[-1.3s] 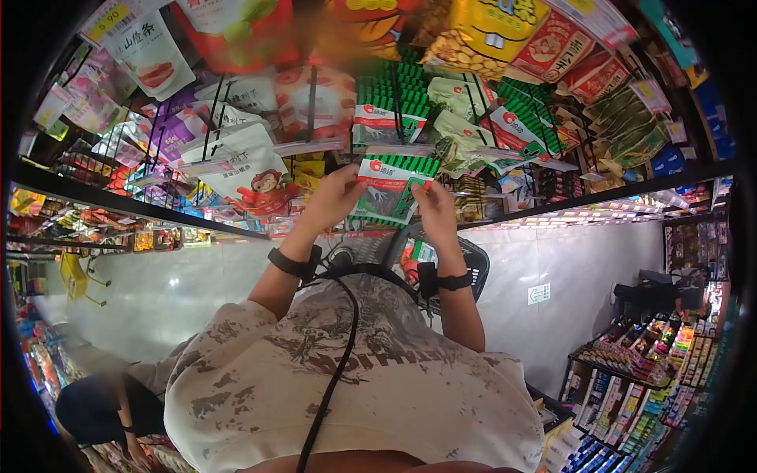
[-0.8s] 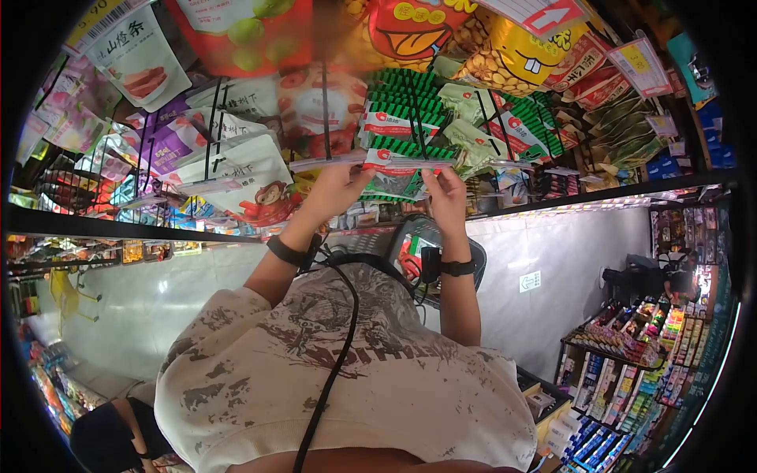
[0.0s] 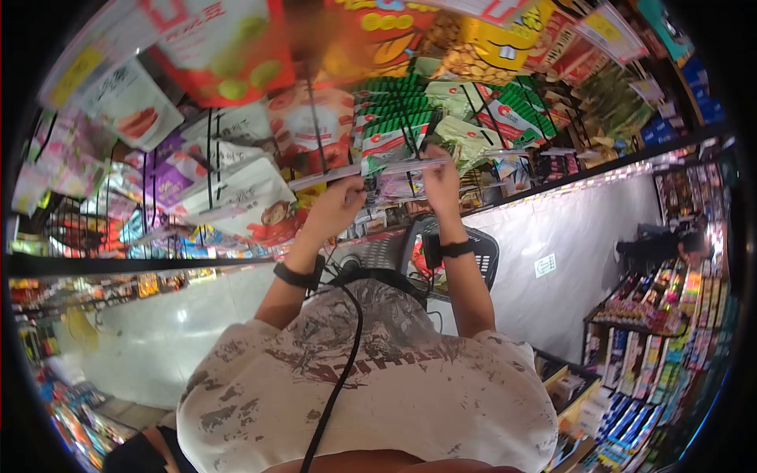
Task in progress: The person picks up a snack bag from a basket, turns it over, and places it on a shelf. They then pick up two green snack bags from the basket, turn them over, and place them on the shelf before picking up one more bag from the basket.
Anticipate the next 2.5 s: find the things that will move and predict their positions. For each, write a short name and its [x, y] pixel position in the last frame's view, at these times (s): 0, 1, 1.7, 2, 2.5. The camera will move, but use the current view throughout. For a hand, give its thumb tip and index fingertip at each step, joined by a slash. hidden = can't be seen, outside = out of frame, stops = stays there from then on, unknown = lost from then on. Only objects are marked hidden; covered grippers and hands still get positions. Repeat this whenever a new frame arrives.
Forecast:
left hand: [362, 196]/[361, 181] [451, 378]/[452, 360] [461, 374]/[457, 365] [464, 351]/[458, 342] [475, 335]/[469, 321]
right hand: [421, 155]/[424, 149] [542, 393]/[540, 388] [512, 371]/[511, 366] [519, 340]/[518, 334] [524, 301]/[521, 299]

